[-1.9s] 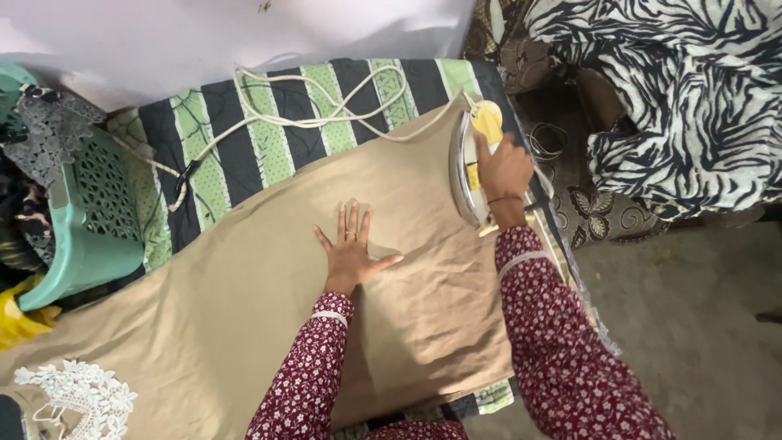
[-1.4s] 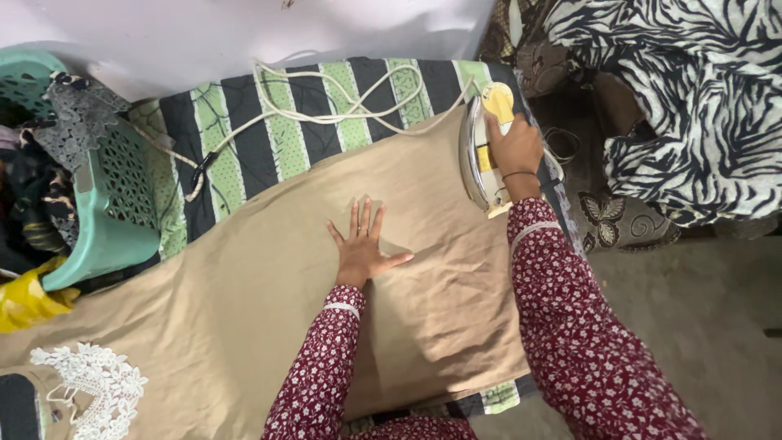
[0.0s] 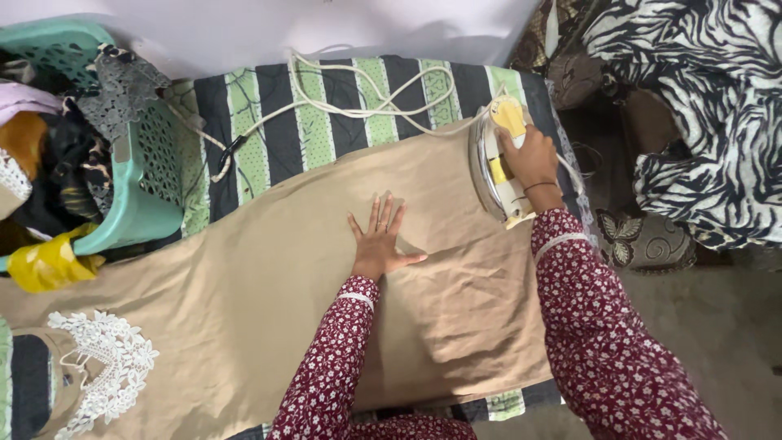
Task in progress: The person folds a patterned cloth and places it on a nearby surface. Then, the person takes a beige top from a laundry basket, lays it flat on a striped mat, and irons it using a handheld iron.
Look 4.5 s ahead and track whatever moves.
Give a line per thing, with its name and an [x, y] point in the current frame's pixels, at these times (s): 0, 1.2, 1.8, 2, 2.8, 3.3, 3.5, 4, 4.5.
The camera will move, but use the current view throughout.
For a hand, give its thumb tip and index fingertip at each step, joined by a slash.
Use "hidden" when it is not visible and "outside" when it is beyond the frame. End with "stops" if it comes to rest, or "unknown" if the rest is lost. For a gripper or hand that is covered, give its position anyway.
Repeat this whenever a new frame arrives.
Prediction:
yellow and white clothes iron: [503, 164] [483, 161] [477, 202] [476, 204] [468, 172] [466, 208] [465, 201] [454, 170] [450, 205]
left hand: [424, 263]/[402, 204] [425, 261]/[399, 204] [416, 259]/[382, 206] [415, 259]/[375, 208] [411, 276]/[381, 215] stops
right hand: [497, 132]/[524, 137] [474, 131]/[500, 137] [466, 173]/[489, 176] [464, 177]/[487, 180] [458, 142]/[484, 151] [457, 185]/[482, 188] [455, 177]/[481, 180] [447, 142]/[471, 149] [438, 180]/[462, 187]

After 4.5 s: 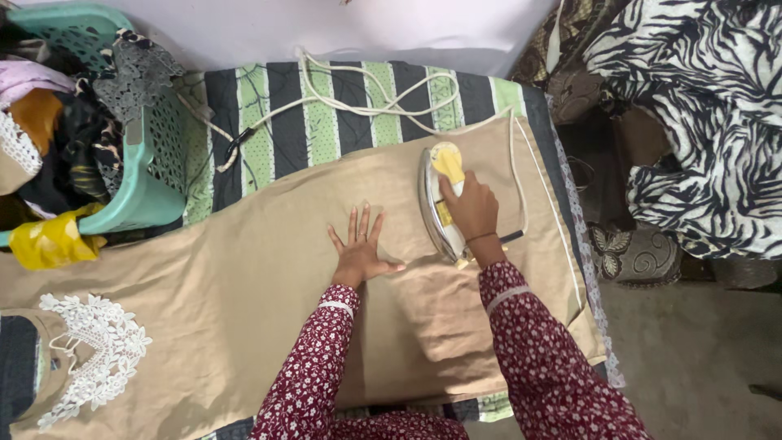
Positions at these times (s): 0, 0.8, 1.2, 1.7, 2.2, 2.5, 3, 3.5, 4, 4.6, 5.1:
yellow and white clothes iron: [450, 203] [447, 178] [452, 200] [465, 205] [470, 176] [478, 192] [495, 220] [509, 189] [518, 220] [528, 202] [530, 206]
right hand: [440, 177]/[462, 186] [436, 149]/[459, 157] [442, 174]/[463, 177] [457, 180]/[480, 183] [462, 148]/[485, 158] [470, 167]/[493, 175] [491, 198]/[517, 206] [508, 161]/[532, 170] [520, 192]/[543, 201] [532, 174]/[554, 186] [535, 176]/[556, 191]

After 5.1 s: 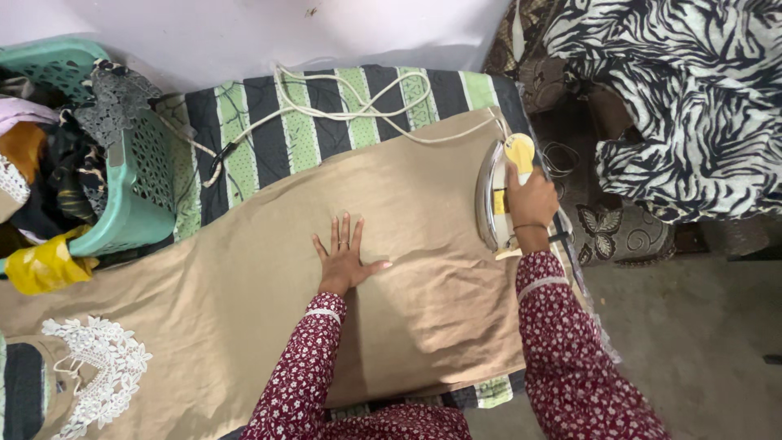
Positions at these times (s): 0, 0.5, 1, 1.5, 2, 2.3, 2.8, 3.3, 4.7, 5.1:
yellow and white clothes iron: [508, 196] [512, 206] [513, 197] [510, 218] [508, 202] [506, 209] [506, 227] [517, 197] [509, 208] [509, 222]
left hand: [390, 267]/[359, 219] [390, 265]/[359, 217] [391, 265]/[360, 217] [389, 267]/[358, 217] [388, 266]/[357, 218] [387, 266]/[357, 218] [387, 265]/[356, 218] [390, 265]/[359, 218] [366, 287]/[345, 254] [364, 287]/[343, 255]
right hand: [509, 166]/[532, 179] [513, 177]/[538, 187] [514, 169]/[539, 178] [513, 189]/[538, 201] [512, 171]/[537, 186] [513, 178]/[533, 197] [521, 197]/[538, 215] [523, 167]/[546, 175] [513, 180]/[536, 189] [511, 195]/[538, 198]

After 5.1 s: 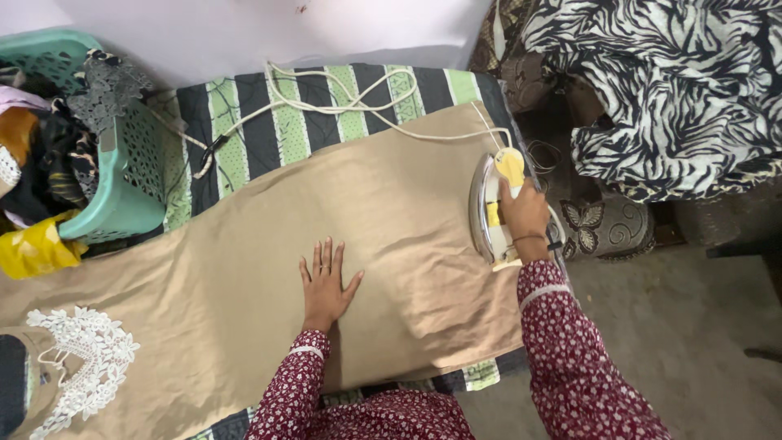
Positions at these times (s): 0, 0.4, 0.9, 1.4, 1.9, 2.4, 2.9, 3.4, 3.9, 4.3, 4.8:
yellow and white clothes iron: [500, 209] [503, 240] [507, 217] [505, 230] [514, 246] [510, 241] [512, 267] [511, 268] [507, 252] [509, 281] [511, 293]
left hand: [361, 274]/[340, 243] [395, 287]/[365, 245] [409, 296]/[377, 245] [408, 298]/[377, 245] [407, 298]/[374, 243] [405, 296]/[372, 243] [402, 294]/[369, 242] [400, 299]/[367, 246] [398, 305]/[369, 250] stops
right hand: [501, 182]/[526, 185] [504, 215]/[530, 222] [510, 191]/[534, 202] [505, 204]/[528, 207] [517, 221]/[542, 233] [512, 216]/[534, 221] [512, 245]/[535, 247] [510, 246]/[534, 247] [509, 233]/[529, 230] [509, 267]/[520, 259] [505, 285]/[511, 267]

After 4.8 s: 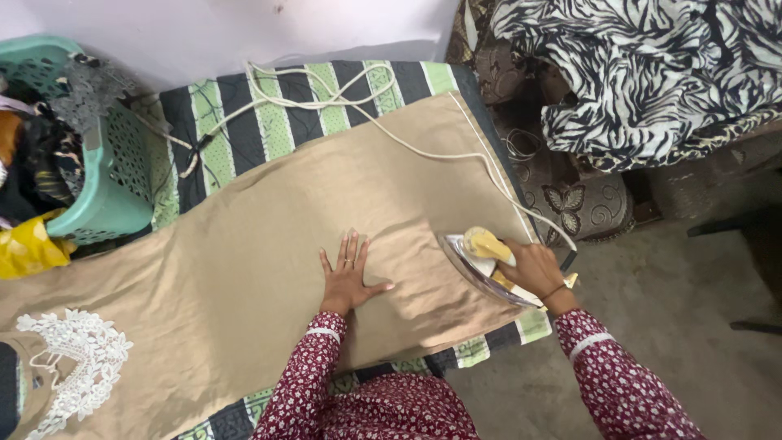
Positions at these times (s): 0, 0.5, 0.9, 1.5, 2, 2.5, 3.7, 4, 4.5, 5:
yellow and white clothes iron: [503, 269] [484, 245] [480, 219] [482, 262] [475, 269] [453, 224] [438, 258] [431, 242] [417, 207] [403, 251]
left hand: [393, 290]/[365, 239] [392, 289]/[364, 239] [389, 292]/[362, 242] [387, 300]/[360, 243] [388, 301]/[360, 243] [390, 302]/[361, 245] [381, 311]/[356, 247] [378, 317]/[357, 247] [375, 308]/[356, 249] [364, 312]/[339, 257]
right hand: [497, 261]/[502, 244] [486, 229]/[501, 226] [482, 201]/[497, 202] [477, 239]/[496, 247] [465, 249]/[488, 254] [446, 199]/[467, 205] [428, 237]/[449, 239] [422, 218]/[443, 221] [410, 180]/[432, 189] [391, 227]/[409, 233]

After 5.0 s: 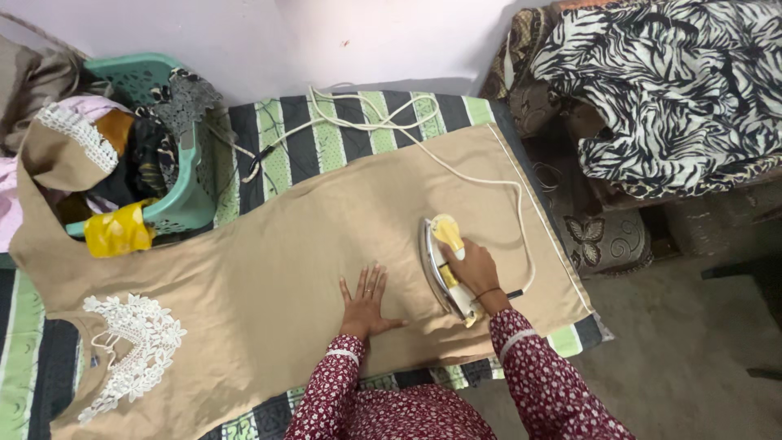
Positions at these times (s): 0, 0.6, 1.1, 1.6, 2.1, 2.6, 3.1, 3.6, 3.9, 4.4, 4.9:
yellow and white clothes iron: [451, 269] [441, 264] [432, 233] [438, 255] [436, 271] [421, 243] [423, 244] [419, 257] [415, 234] [413, 221] [424, 244]
left hand: [406, 327]/[383, 271] [404, 327]/[385, 269] [405, 331]/[386, 274] [390, 329]/[373, 267] [379, 320]/[352, 257] [381, 322]/[352, 260] stops
right hand: [442, 244]/[455, 252] [433, 241]/[452, 244] [424, 207]/[442, 217] [427, 229]/[444, 239] [424, 251]/[444, 247] [409, 221]/[430, 222] [409, 222]/[429, 228] [406, 236]/[428, 234] [404, 213]/[424, 220] [401, 197]/[420, 204] [412, 220]/[432, 227]

